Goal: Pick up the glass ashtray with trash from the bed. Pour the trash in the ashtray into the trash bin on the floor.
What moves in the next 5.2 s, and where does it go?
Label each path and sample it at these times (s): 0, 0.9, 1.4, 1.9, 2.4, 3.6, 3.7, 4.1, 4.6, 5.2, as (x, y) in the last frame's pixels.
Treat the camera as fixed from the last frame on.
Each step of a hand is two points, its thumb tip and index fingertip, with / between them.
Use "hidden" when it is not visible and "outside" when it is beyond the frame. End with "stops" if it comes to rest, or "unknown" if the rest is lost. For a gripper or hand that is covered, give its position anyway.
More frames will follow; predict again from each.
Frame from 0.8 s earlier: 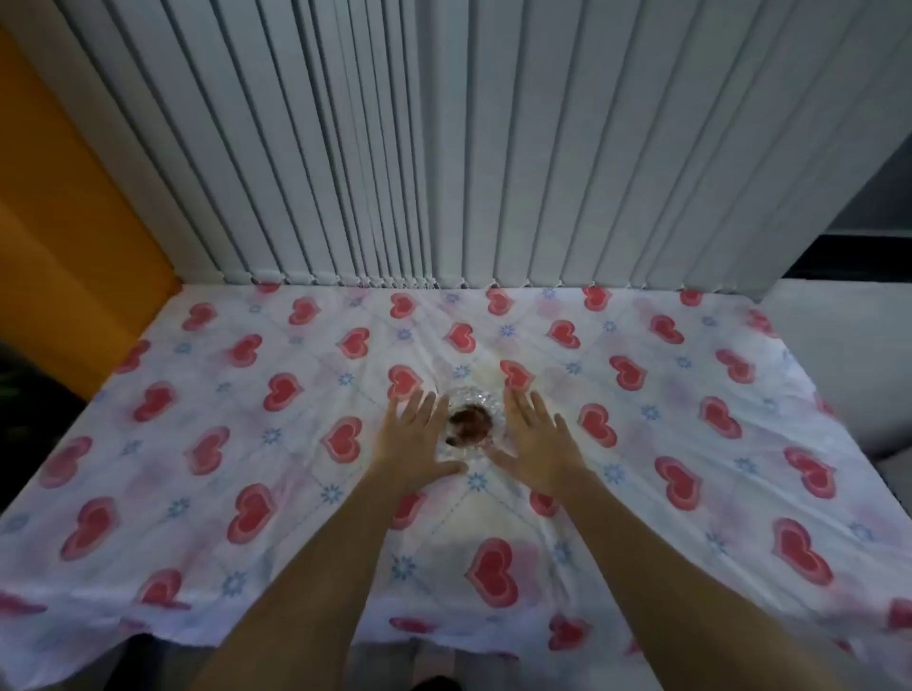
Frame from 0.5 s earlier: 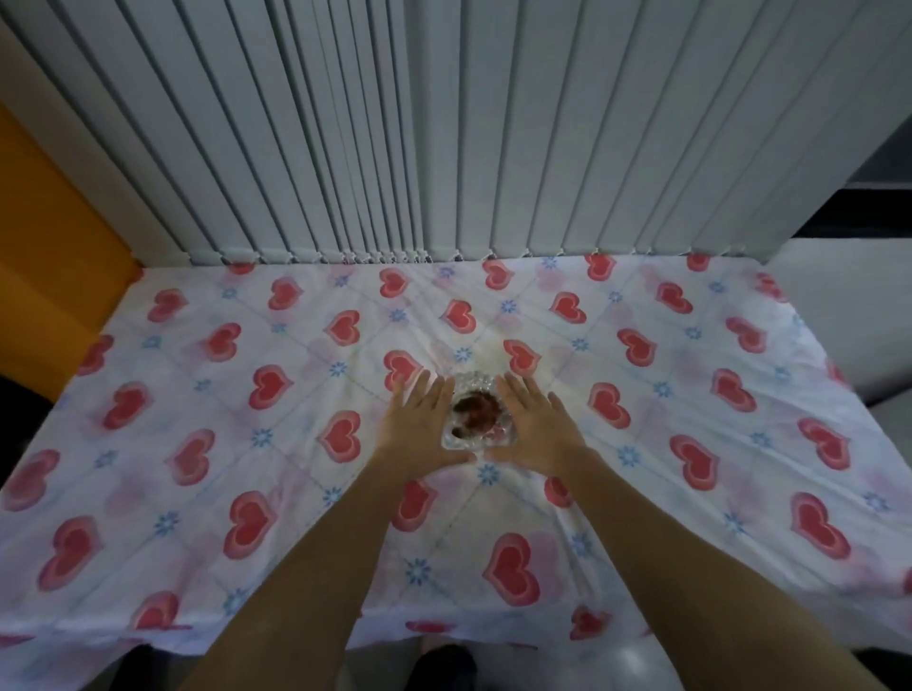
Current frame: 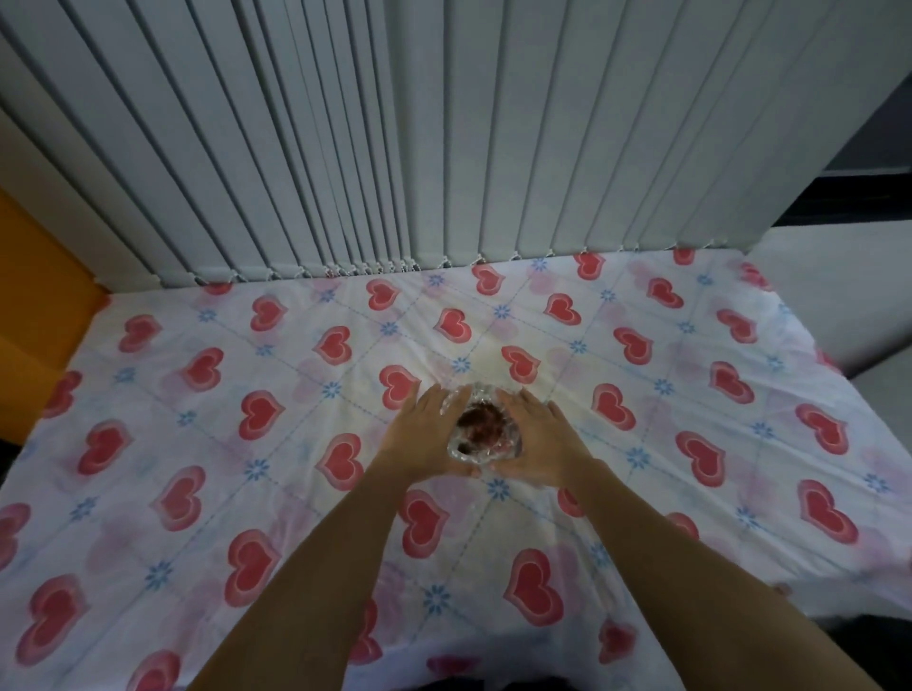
glass ashtray: (483, 426) (837, 487) outside outside outside outside outside outside outside outside
left hand: (481, 472)/(466, 385) (793, 532)/(808, 409) outside outside outside outside outside outside outside outside
right hand: (487, 463)/(500, 386) (806, 530)/(879, 440) outside outside outside outside outside outside outside outside

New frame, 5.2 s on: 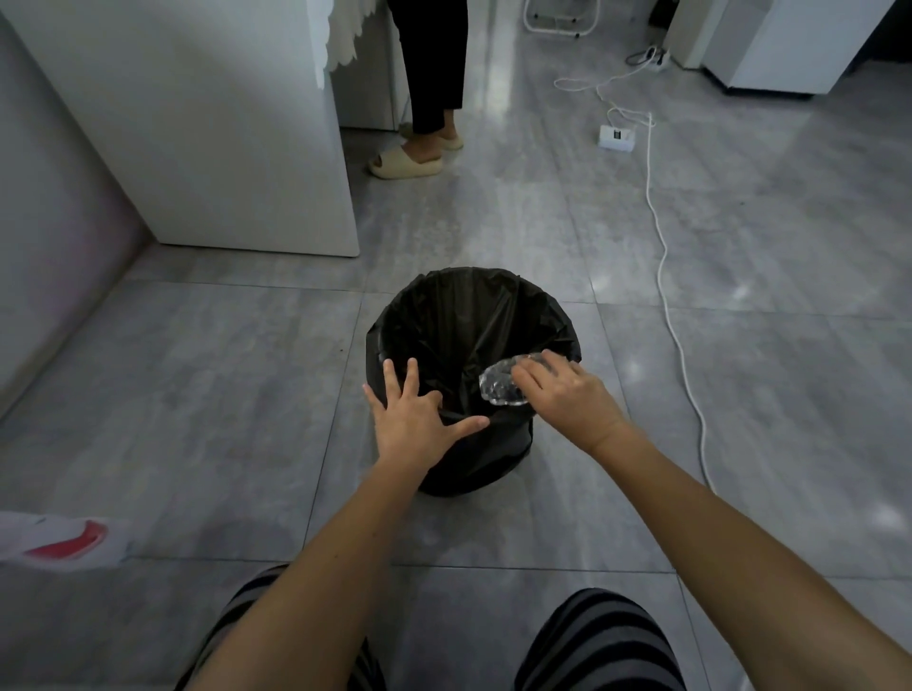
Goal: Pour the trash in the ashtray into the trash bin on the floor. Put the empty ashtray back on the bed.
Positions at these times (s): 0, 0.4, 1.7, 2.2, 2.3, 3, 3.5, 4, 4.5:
glass ashtray: (513, 380) (480, 403) (437, 359) (436, 311) (437, 266) hidden hidden hidden hidden
left hand: (485, 418)/(440, 407) (444, 439)/(402, 436) (416, 426)/(370, 405) (462, 381)/(367, 270) (470, 350)/(366, 221) unknown
right hand: (545, 384)/(528, 372) (501, 389)/(490, 392) (469, 352)/(461, 336) (436, 296)/(455, 269) (439, 241)/(453, 204) unknown

